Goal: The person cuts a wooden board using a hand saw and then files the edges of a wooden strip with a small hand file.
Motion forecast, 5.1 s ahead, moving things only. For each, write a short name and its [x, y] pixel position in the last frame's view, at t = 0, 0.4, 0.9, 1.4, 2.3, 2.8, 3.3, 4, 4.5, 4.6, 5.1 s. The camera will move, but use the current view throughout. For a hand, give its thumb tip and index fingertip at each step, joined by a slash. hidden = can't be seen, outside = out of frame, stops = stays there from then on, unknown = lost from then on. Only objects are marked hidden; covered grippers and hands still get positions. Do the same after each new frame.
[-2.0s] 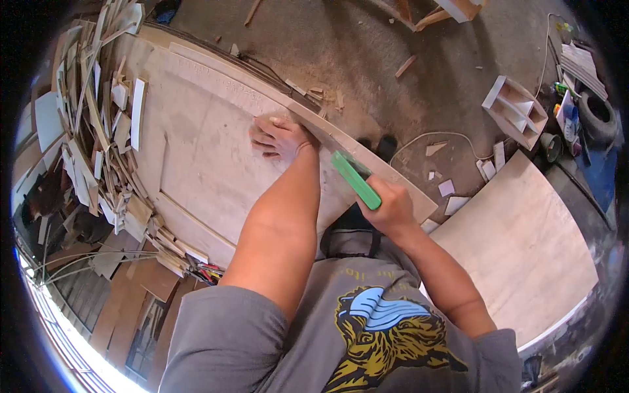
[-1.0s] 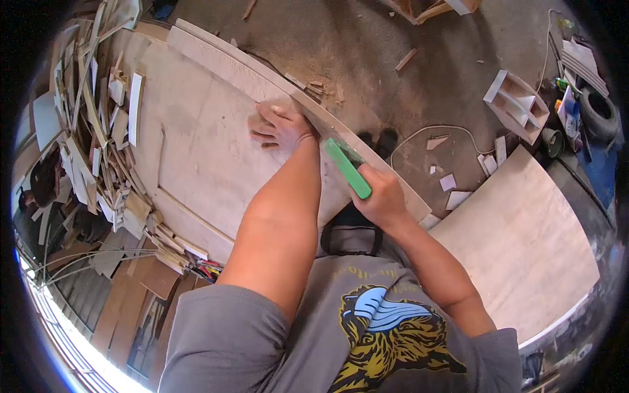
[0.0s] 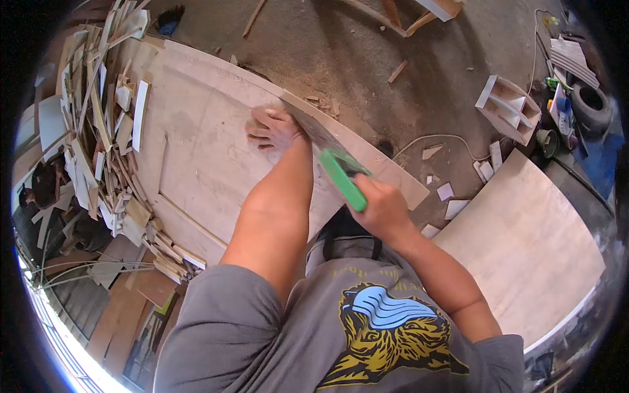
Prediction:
green-handled hand saw: [322, 140] [318, 133] [337, 144] [320, 132] [318, 126] [337, 141] [323, 130] [322, 126] [350, 153] [340, 140] [330, 138]
right hand: [350, 195]/[358, 188] [348, 182]/[354, 176] [364, 187]/[371, 181] [352, 180]/[357, 168] [349, 166]/[354, 156] [368, 189]/[376, 182] [351, 175]/[358, 163] [352, 168]/[359, 160] [378, 199]/[383, 189] [368, 185]/[373, 176] [362, 179]/[367, 174]

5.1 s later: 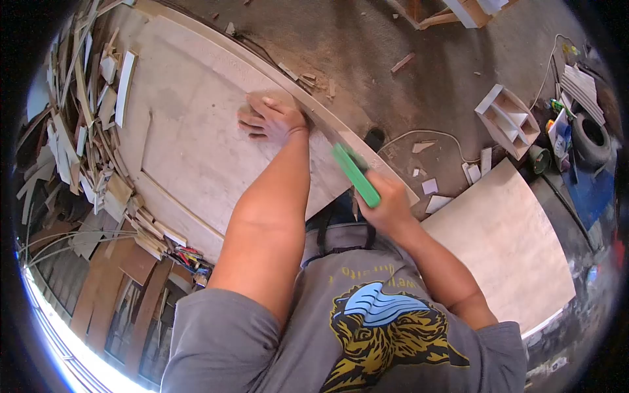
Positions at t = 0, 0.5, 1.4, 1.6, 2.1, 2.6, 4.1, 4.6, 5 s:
green-handled hand saw: [333, 142] [318, 128] [301, 165] [293, 174] [389, 146] [406, 151] [323, 254] [291, 244] [274, 229]
long pencil-marked plywood strip: [291, 97] [290, 93] [252, 120] [235, 133] [345, 108] [367, 133] [284, 244] [250, 247] [240, 237]
left hand: [269, 98]/[247, 97] [267, 98]/[246, 96] [241, 126]/[241, 114] [239, 142]/[248, 128] [304, 143]/[296, 127] [280, 203]/[268, 197] [255, 229]/[240, 224] [245, 237]/[234, 229] [232, 233]/[225, 231]
right hand: [360, 191]/[367, 187] [344, 172]/[352, 167] [340, 214]/[338, 209] [340, 223]/[347, 228] [416, 206]/[421, 206] [439, 201]/[445, 203] [395, 266]/[405, 266] [363, 256]/[356, 257] [349, 250]/[343, 251]

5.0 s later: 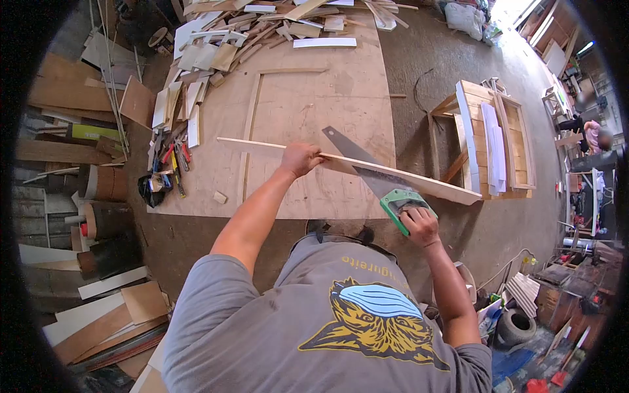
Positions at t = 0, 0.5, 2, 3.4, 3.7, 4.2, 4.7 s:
green-handled hand saw: [374, 177] [369, 181] [396, 198] [521, 136] [496, 167] [464, 225] [446, 210]
long pencil-marked plywood strip: [339, 164] [331, 167] [367, 156] [399, 142] [387, 140] [388, 150] [389, 146]
left hand: [323, 161]/[316, 156] [327, 169]/[318, 165] [344, 154]/[324, 145] [394, 146]/[385, 156] [379, 139]/[373, 152] [384, 143]/[376, 149] [384, 141]/[380, 145]
right hand: [404, 221]/[405, 216] [391, 230]/[388, 223] [406, 242]/[412, 243] [531, 162]/[526, 167] [488, 202]/[485, 208] [451, 256]/[450, 263] [438, 242]/[440, 246]

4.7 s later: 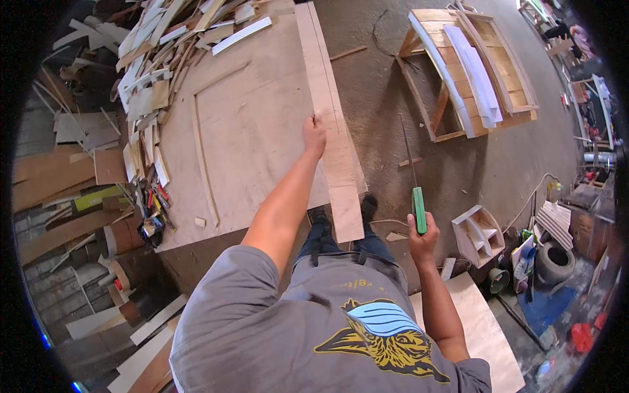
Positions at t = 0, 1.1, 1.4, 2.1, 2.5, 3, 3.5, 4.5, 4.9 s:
green-handled hand saw: [413, 172] [337, 162] [315, 166] [299, 166] [299, 172] stops
long pencil-marked plywood strip: [329, 116] [228, 247] [224, 251] [214, 238] [210, 239] stops
left hand: [319, 113]/[320, 119] [230, 246]/[235, 240] [224, 248]/[231, 243] [218, 231]/[224, 230] [214, 233]/[220, 232] [215, 232]/[217, 231] stops
right hand: [411, 215]/[416, 218] [335, 200]/[347, 190] [306, 202]/[318, 190] [286, 202]/[295, 191] [283, 209]/[292, 194] [281, 208]/[289, 194] stops

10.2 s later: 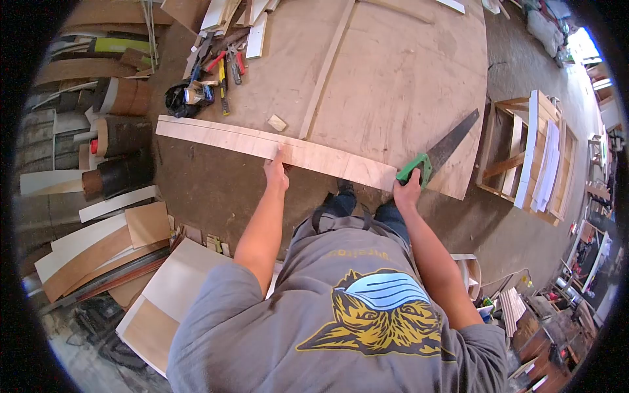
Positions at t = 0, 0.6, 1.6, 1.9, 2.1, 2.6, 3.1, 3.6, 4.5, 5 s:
green-handled hand saw: [439, 150] [445, 131] [439, 107] [439, 107] [439, 107] [439, 107] [447, 120] [526, 201] [528, 202] [538, 193]
long pencil-marked plywood strip: [276, 147] [281, 150] [225, 169] [279, 132] [342, 142] [405, 154] [415, 134] [493, 152] [473, 130] [471, 127]
left hand: [280, 144]/[278, 146] [291, 150]/[287, 147] [262, 163]/[252, 155] [329, 165]/[330, 162] [370, 176]/[359, 159] [399, 148]/[375, 152] [407, 129]/[380, 141] [501, 139]/[479, 142] [483, 123]/[471, 119] [481, 129]/[477, 120]
right hand: [398, 178]/[411, 170] [430, 180]/[438, 167] [350, 147]/[360, 121] [400, 154]/[417, 151] [442, 165]/[458, 164] [467, 168]/[481, 157] [438, 159]/[441, 151] [512, 222]/[515, 223] [513, 224]/[514, 227] [524, 220]/[524, 223]

